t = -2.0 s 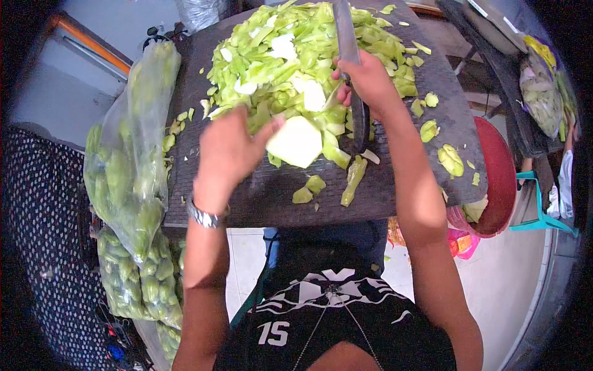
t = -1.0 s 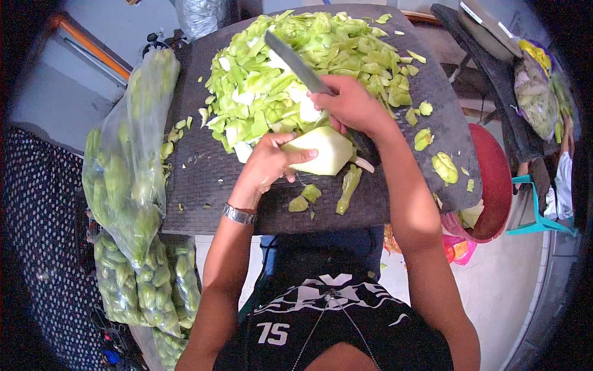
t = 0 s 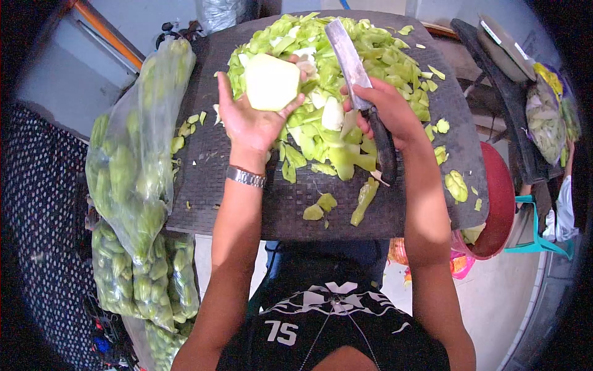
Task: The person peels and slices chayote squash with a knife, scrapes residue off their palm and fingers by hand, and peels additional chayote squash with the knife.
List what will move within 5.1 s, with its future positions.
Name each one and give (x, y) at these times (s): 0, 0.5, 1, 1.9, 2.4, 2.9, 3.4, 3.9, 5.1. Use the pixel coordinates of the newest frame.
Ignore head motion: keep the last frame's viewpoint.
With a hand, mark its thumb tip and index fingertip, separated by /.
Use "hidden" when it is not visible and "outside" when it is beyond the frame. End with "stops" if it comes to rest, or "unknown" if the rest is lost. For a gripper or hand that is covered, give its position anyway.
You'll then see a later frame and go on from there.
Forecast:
large knife with black handle: (364, 100) (359, 110) (358, 182) (352, 180) (357, 194) (353, 192) (365, 182) (341, 177) (340, 180)
peeled pale chayote half: (271, 83) (288, 96) (281, 101) (293, 111) (286, 108) (296, 113) (293, 109) (275, 110) (283, 118)
left hand: (218, 76)/(273, 52) (239, 79)/(303, 66) (257, 77)/(282, 62) (276, 81)/(313, 68) (265, 79)/(298, 62) (276, 84)/(313, 75) (259, 88)/(304, 75) (246, 89)/(283, 77) (248, 96)/(287, 80)
right hand: (353, 87)/(343, 91) (349, 103)/(345, 79) (346, 197)/(357, 151) (341, 195)/(351, 150) (344, 209)/(355, 164) (341, 205)/(356, 162) (341, 193)/(351, 154) (337, 201)/(331, 167) (334, 201)/(334, 166)

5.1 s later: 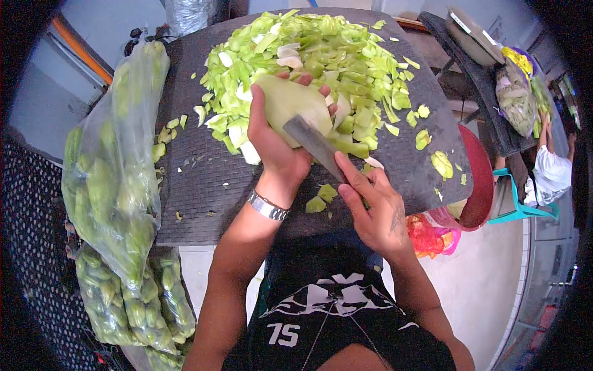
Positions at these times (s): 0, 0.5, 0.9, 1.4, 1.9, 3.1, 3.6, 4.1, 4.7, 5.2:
large knife with black handle: (339, 169) (359, 145) (337, 144) (344, 146) stops
peeled pale chayote half: (294, 108) (292, 111) (276, 138) (445, 116) hidden hidden hidden hidden hidden hidden
left hand: (251, 88)/(287, 72) (277, 90)/(288, 86) (249, 117)/(270, 110) (244, 104)/(319, 88) unknown
right hand: (343, 188)/(341, 153) (359, 158)/(366, 127) (351, 132)/(358, 100) (455, 123)/(442, 116) (481, 147)/(477, 140) (265, 185)/(265, 176) (257, 184)/(259, 172) (252, 198)/(252, 191) (280, 161)/(282, 152) (272, 190)/(262, 185)

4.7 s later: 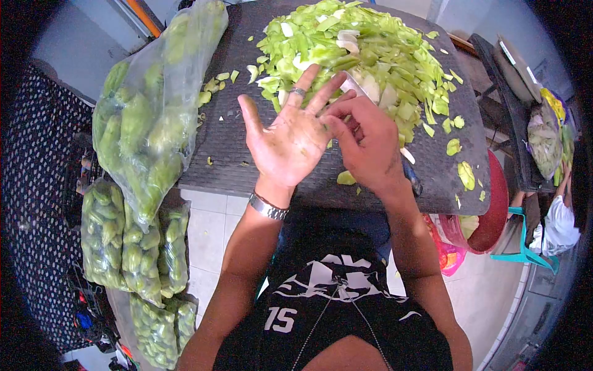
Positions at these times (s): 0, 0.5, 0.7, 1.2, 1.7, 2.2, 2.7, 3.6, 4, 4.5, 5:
left hand: (233, 95)/(319, 67) (236, 101)/(309, 69) (228, 101)/(306, 69) (224, 105)/(305, 66) (215, 119)/(290, 61) (211, 120)/(276, 62) (213, 110)/(274, 54) (214, 103)/(270, 55) (220, 95)/(276, 56) (230, 92)/(286, 68) (231, 88)/(292, 72)
right hand: (333, 120)/(335, 113) (317, 148)/(309, 140) (331, 130)/(334, 128) (311, 139)/(321, 126) (311, 140)/(317, 124) (311, 138)/(316, 127) (308, 141)/(311, 122) (293, 126)/(294, 118) (298, 103)/(296, 101) (295, 101)/(293, 96) (297, 98)/(294, 93)

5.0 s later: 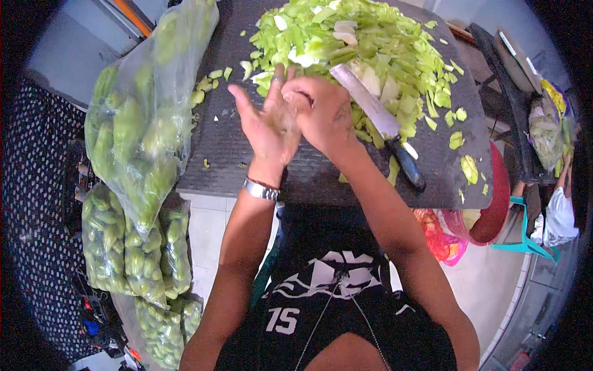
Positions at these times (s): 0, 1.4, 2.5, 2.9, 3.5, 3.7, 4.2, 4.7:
large knife with black handle: (384, 125) (381, 119) (382, 122) (385, 123) (395, 110) (428, 79) (413, 22) (431, 26)
whole green chayote: hidden hidden hidden hidden (236, 13) (320, 32) (367, 48) (353, 58)
left hand: (223, 88)/(287, 67) (263, 72)/(254, 103) (151, 107)/(146, 105) (142, 103)/(137, 96) (256, 12)/outside (299, 5)/(305, 12) (343, 33)/(355, 41) (372, 90)/(363, 53)
right hand: (295, 95)/(291, 90) (384, 120)/(388, 110) (408, 159)/(417, 148) (405, 167)/(416, 151) (408, 142)/(424, 132) (413, 117)/(418, 120) (388, 48)/(395, 58) (401, 40)/(398, 43)

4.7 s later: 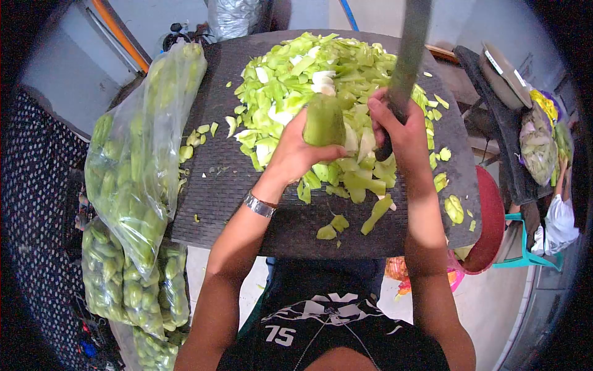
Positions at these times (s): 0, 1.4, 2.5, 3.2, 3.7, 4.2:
large knife with black handle: (404, 74) (312, 137) (350, 107) (378, 103) (373, 105) (318, 143)
whole green chayote: (324, 121) (325, 118) (315, 134) (334, 124) (333, 144) (324, 118)
left hand: (343, 153)/(336, 113) (325, 146)/(316, 111) (292, 107)/(310, 113) (311, 116)/(332, 114) (334, 153)/(341, 128) (318, 138)/(310, 107)
right hand: (370, 98)/(369, 100) (321, 156)/(339, 92) (374, 107)/(369, 122) (356, 119)/(359, 125) (345, 123)/(355, 118) (327, 162)/(349, 100)

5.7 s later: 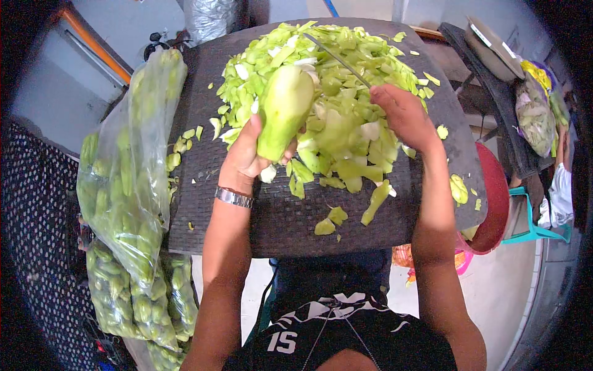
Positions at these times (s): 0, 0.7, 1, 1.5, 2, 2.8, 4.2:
large knife with black handle: (361, 79) (312, 130) (357, 83) (333, 93) (316, 111) (347, 84) (328, 100)
whole green chayote: (285, 109) (302, 107) (306, 114) (283, 110) (298, 130) (317, 120) (284, 114)
left hand: (267, 121)/(294, 106) (318, 146)/(294, 99) (324, 146)/(303, 96) (247, 102)/(292, 85) (309, 127)/(299, 99) (327, 160)/(307, 103) (283, 100)/(294, 97)
right hand: (369, 90)/(373, 100) (327, 140)/(345, 117) (363, 94)/(372, 104) (344, 100)/(350, 123) (329, 125)/(347, 114) (356, 99)/(365, 104) (321, 140)/(328, 130)

